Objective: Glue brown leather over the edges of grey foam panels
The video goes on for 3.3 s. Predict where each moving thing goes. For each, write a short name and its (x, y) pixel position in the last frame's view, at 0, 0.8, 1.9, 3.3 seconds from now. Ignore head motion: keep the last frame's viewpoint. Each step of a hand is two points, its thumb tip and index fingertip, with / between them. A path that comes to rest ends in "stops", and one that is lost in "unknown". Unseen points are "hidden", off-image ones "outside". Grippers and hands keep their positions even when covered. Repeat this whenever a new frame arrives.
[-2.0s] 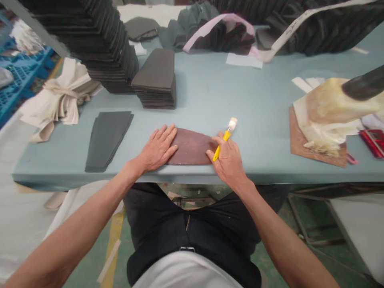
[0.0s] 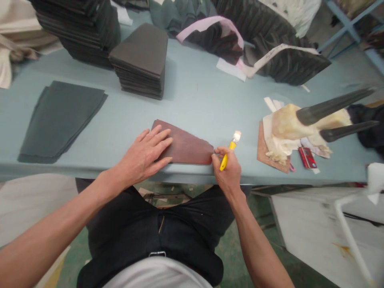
yellow-handled glue brush: (230, 150) (236, 151) (228, 152) (231, 138)
brown leather-faced panel: (180, 145) (180, 145) (180, 145) (184, 102)
left hand: (170, 159)/(175, 142) (206, 173)/(213, 152) (205, 171)/(211, 145) (172, 111)/(170, 121)
right hand: (214, 156)/(217, 150) (222, 156)/(221, 151) (212, 157)/(215, 150) (208, 144)/(213, 139)

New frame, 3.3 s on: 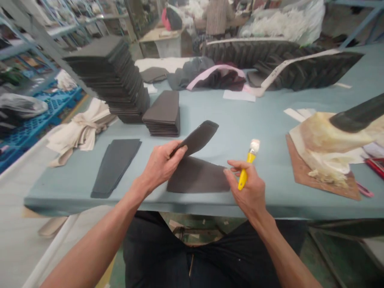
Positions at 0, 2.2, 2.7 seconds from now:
yellow-handled glue brush: (249, 162) (229, 167) (229, 165)
brown leather-faced panel: (195, 139) (163, 108) (170, 104)
left hand: (185, 148)/(186, 155) (158, 98)/(157, 95) (192, 157)/(192, 154)
right hand: (225, 170)/(230, 165) (214, 172)/(215, 172) (216, 171)/(215, 171)

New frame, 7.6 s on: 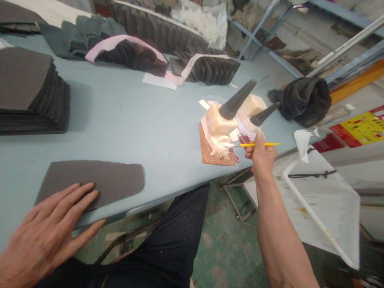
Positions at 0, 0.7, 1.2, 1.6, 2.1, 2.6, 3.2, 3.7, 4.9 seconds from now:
yellow-handled glue brush: (251, 145) (263, 156) (186, 157) (97, 158) (75, 135) (53, 132) (45, 133) (63, 133) (101, 134)
left hand: (102, 225)/(97, 190) (102, 220)/(102, 194) (109, 225)/(106, 195) (93, 225)/(91, 201) (83, 221)/(85, 204) (82, 218)/(83, 205) stops
right hand: (260, 130)/(251, 144) (256, 142)/(257, 152) unknown

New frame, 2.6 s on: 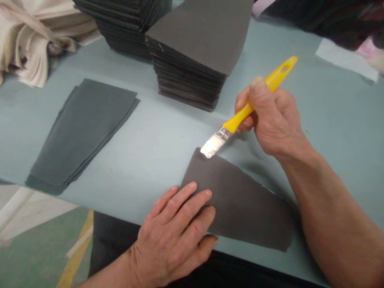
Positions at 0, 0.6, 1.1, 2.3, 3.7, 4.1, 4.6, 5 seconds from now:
yellow-handled glue brush: (249, 107) (245, 107) (267, 114) (339, 144) outside outside outside outside
left hand: (212, 230)/(212, 210) (213, 231)/(214, 211) (212, 228)/(214, 208) (206, 222)/(211, 206) (197, 216)/(213, 204) (200, 218)/(213, 204) (204, 221)/(214, 206) (210, 227)/(213, 206)
right hand: (264, 70)/(232, 111) (245, 82)/(230, 116) (265, 94)/(244, 124) (345, 120)/(295, 149) outside/(350, 182) outside/(338, 170) outside/(332, 173) outside/(372, 191)

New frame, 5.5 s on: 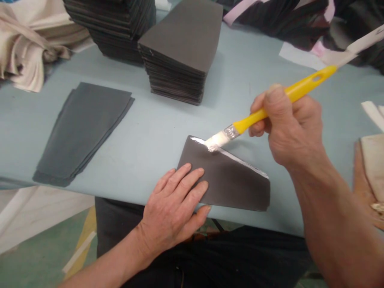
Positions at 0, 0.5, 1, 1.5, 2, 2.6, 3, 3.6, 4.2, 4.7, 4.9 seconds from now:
yellow-handled glue brush: (270, 109) (232, 102) (235, 96) (224, 99) (256, 102) (233, 107) (237, 98) (290, 166) (214, 172) (200, 167) (204, 167)
left hand: (207, 202)/(206, 184) (207, 201)/(207, 184) (207, 202)/(207, 185) (206, 202)/(206, 185) (208, 203)/(207, 184) (208, 204)/(207, 185) (208, 203)/(207, 184) (177, 181)/(193, 178) (177, 181)/(189, 180) stops
right hand: (273, 83)/(250, 116) (219, 79)/(220, 110) (229, 64)/(220, 104) (217, 74)/(209, 105) (250, 73)/(239, 108) (234, 84)/(220, 109) (243, 61)/(224, 101) (300, 148)/(259, 158) (193, 160)/(200, 170) (174, 165)/(192, 172) (177, 165)/(195, 173)

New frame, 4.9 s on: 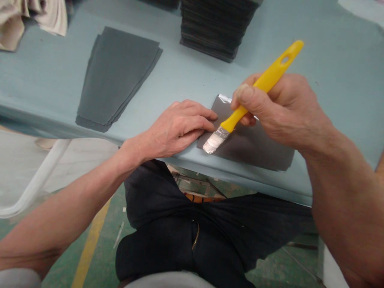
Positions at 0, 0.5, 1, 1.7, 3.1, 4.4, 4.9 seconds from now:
yellow-handled glue brush: (253, 98) (249, 95) (248, 91) (260, 97) (309, 107) (373, 121) outside
left hand: (206, 132)/(216, 135) (207, 133)/(216, 137) (209, 133)/(214, 137) (208, 131)/(217, 136) (203, 128)/(213, 130) (200, 132)/(232, 127) (201, 131)/(230, 127)
right hand: (234, 84)/(231, 117) (229, 81)/(231, 117) (226, 72)/(233, 117) (230, 88)/(241, 118) (274, 106)/(283, 126) (333, 121)/(343, 142) (356, 124)/(360, 144)

